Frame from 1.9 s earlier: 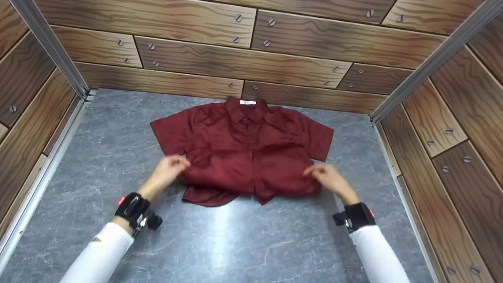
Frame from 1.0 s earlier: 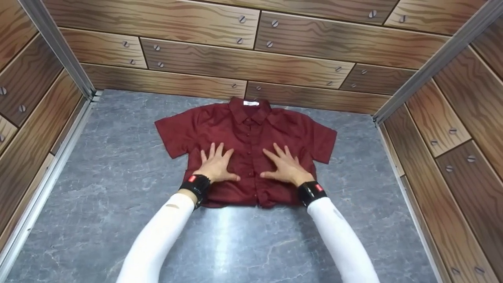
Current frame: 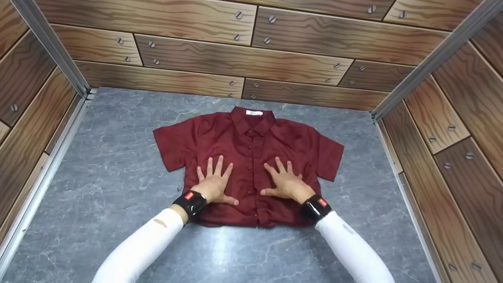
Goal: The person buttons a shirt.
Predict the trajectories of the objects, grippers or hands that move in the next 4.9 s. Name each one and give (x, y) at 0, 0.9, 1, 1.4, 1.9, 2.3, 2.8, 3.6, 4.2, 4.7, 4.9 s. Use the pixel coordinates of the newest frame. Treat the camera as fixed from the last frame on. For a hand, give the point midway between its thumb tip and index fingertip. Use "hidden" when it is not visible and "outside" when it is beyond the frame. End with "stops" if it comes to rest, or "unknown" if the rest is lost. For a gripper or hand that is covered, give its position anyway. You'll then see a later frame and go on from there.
dark red short-sleeved shirt: (251, 170) (252, 177) (252, 177) (253, 187) (252, 194) (252, 194) (252, 194) (252, 191) (251, 197) stops
right hand: (270, 180) (270, 156) (270, 159) (271, 168) (273, 150) (265, 153) (268, 147) (271, 162) (272, 168) (259, 152) (258, 154)

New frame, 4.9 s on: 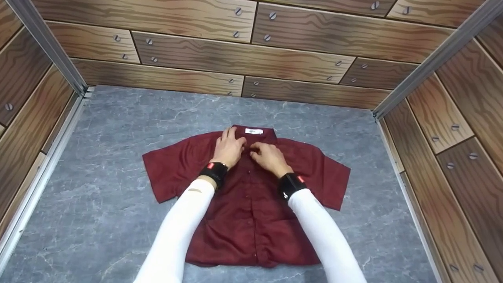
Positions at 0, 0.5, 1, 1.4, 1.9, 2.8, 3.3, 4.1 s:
left hand: (252, 150) (249, 150) (254, 153) (254, 154) (253, 157) (252, 160) (252, 159) (259, 159)
right hand: (258, 154) (256, 155) (254, 154) (255, 157) (263, 152) (269, 154) (273, 157) (267, 157)

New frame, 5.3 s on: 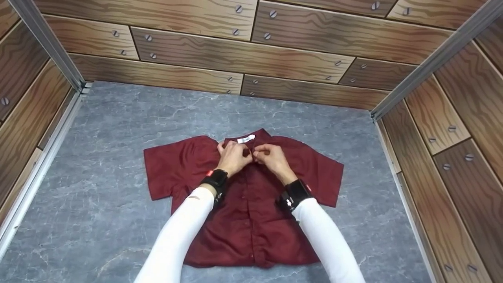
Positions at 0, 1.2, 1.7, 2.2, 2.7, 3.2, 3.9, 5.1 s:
left hand: (256, 160) (259, 159) (257, 158) (258, 158) (256, 153) (256, 154) (257, 152) (255, 148)

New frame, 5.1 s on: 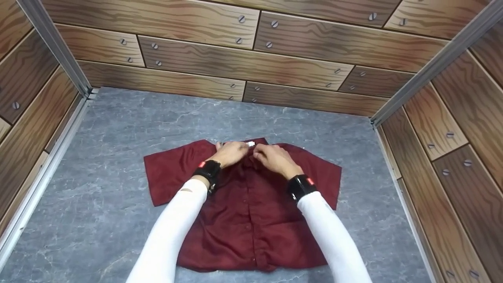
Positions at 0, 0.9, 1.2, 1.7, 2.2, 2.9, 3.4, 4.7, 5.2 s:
dark red short-sleeved shirt: (248, 204) (247, 203) (247, 204) (248, 203) (248, 202) (248, 197) (248, 195) (249, 190) (249, 190)
left hand: (256, 153) (253, 155) (252, 154) (244, 148) (228, 155) (216, 153) (223, 168) (254, 165) (253, 165)
right hand: (262, 158) (262, 155) (264, 157) (268, 150) (280, 153) (296, 159) (294, 167) (264, 165) (259, 164)

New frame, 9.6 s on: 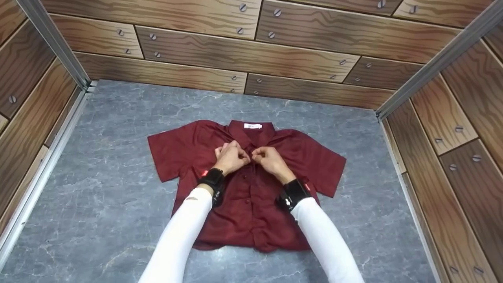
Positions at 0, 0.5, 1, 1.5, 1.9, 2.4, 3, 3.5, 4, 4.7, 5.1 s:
left hand: (256, 164) (255, 163) (255, 163) (255, 163) (257, 163) (257, 161) (251, 156) (232, 157) (238, 157) (251, 184) (252, 182)
right hand: (260, 161) (258, 163) (258, 164) (260, 163) (260, 164) (260, 165) (269, 157) (278, 157) (275, 156) (260, 167) (261, 171)

